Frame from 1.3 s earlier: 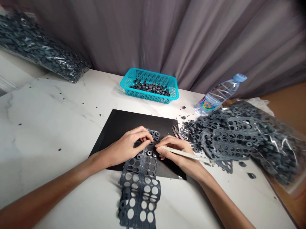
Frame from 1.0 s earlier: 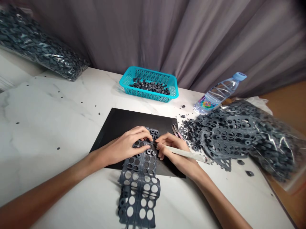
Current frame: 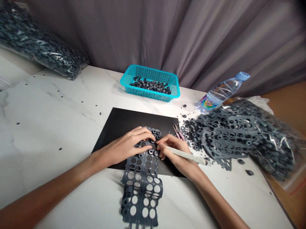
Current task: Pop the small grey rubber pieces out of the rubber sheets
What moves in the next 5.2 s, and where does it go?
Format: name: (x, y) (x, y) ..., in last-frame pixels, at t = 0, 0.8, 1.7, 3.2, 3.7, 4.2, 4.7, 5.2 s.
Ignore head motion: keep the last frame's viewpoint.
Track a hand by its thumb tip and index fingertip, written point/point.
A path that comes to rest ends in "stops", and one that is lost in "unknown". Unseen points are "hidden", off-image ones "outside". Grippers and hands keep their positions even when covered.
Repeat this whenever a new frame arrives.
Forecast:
left hand: (151, 147)/(156, 142) (152, 146)/(158, 140) (151, 143)/(156, 142) (152, 140)/(156, 140) (152, 142)/(155, 139) (154, 141)/(157, 138) (152, 142)/(158, 139) (153, 143)/(158, 140)
right hand: (159, 143)/(159, 147) (159, 144)/(159, 148) (161, 142)/(161, 145) (163, 138)/(161, 141) (162, 140)/(161, 142) (161, 142)/(161, 144) stops

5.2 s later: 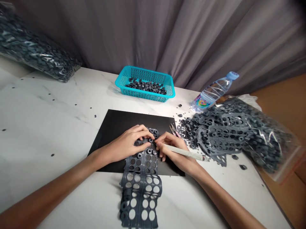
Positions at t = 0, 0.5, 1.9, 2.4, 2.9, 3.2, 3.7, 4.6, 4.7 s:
small grey rubber ring: hidden hidden hidden hidden hidden hidden (153, 141) (153, 133) (146, 118)
left hand: (150, 144)/(155, 141) (150, 144)/(155, 141) (150, 144)/(154, 140) (150, 144)/(154, 141) (149, 144)/(154, 141) (149, 143)/(155, 144) (151, 142)/(154, 141) (151, 134)/(153, 135) (145, 121)/(146, 123)

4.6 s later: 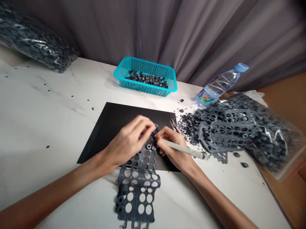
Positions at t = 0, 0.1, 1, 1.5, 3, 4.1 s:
white pen-shaped craft knife: (181, 148) (182, 149) (190, 144) (188, 145) (183, 146) (182, 148)
small grey rubber ring: (153, 127) (145, 111) (148, 133) (148, 135) hidden hidden
small grey rubber ring: hidden hidden (156, 127) (156, 127) (156, 127) (151, 136)
left hand: (151, 127)/(153, 129) (144, 114)/(145, 116) (148, 127)/(153, 134) (149, 129)/(154, 136) (148, 147)/(153, 134) (149, 139)/(154, 136)
right hand: (157, 138)/(158, 141) (157, 137)/(159, 140) (168, 123)/(168, 127) (172, 121)/(169, 123) (161, 136)/(161, 136) (159, 138)/(158, 139)

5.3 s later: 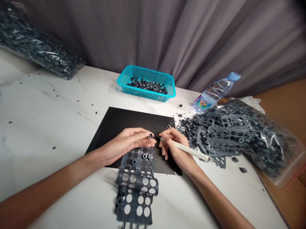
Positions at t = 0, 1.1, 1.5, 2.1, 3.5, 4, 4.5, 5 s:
left hand: (150, 133)/(154, 136) (155, 78)/(161, 70) (152, 141)/(155, 136) (152, 144)/(154, 137) (152, 144)/(155, 136) (153, 144)/(155, 136) (150, 125)/(151, 125) (149, 129)/(153, 133)
right hand: (163, 133)/(163, 136) (164, 132)/(162, 137) (161, 139)/(161, 141) (159, 141)/(161, 142) (158, 138)/(159, 140) (158, 140)/(159, 141) (158, 140)/(159, 141) (165, 130)/(164, 134)

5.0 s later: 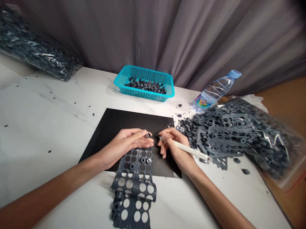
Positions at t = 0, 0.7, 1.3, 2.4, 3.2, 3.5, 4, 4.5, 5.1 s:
white pen-shaped craft knife: (185, 148) (182, 149) (181, 153) (175, 156) (178, 151) (177, 152) (177, 153) (176, 154) (175, 154)
small grey rubber ring: (148, 135) (152, 106) hidden hidden hidden hidden hidden hidden hidden
left hand: (147, 130)/(151, 134) (154, 101)/(158, 106) (142, 128)/(148, 125) (143, 145)/(149, 140) (144, 144)/(149, 141) (144, 143)/(148, 141) (144, 144)/(149, 142) (144, 144)/(148, 143) (147, 145)/(150, 147)
right hand: (163, 131)/(162, 136) (160, 133)/(161, 139) (157, 137)/(158, 143) (152, 145)/(152, 148) (155, 140)/(155, 139) (153, 142)/(153, 145) (152, 142)/(153, 146) (152, 143)/(153, 146) (151, 144)/(153, 147)

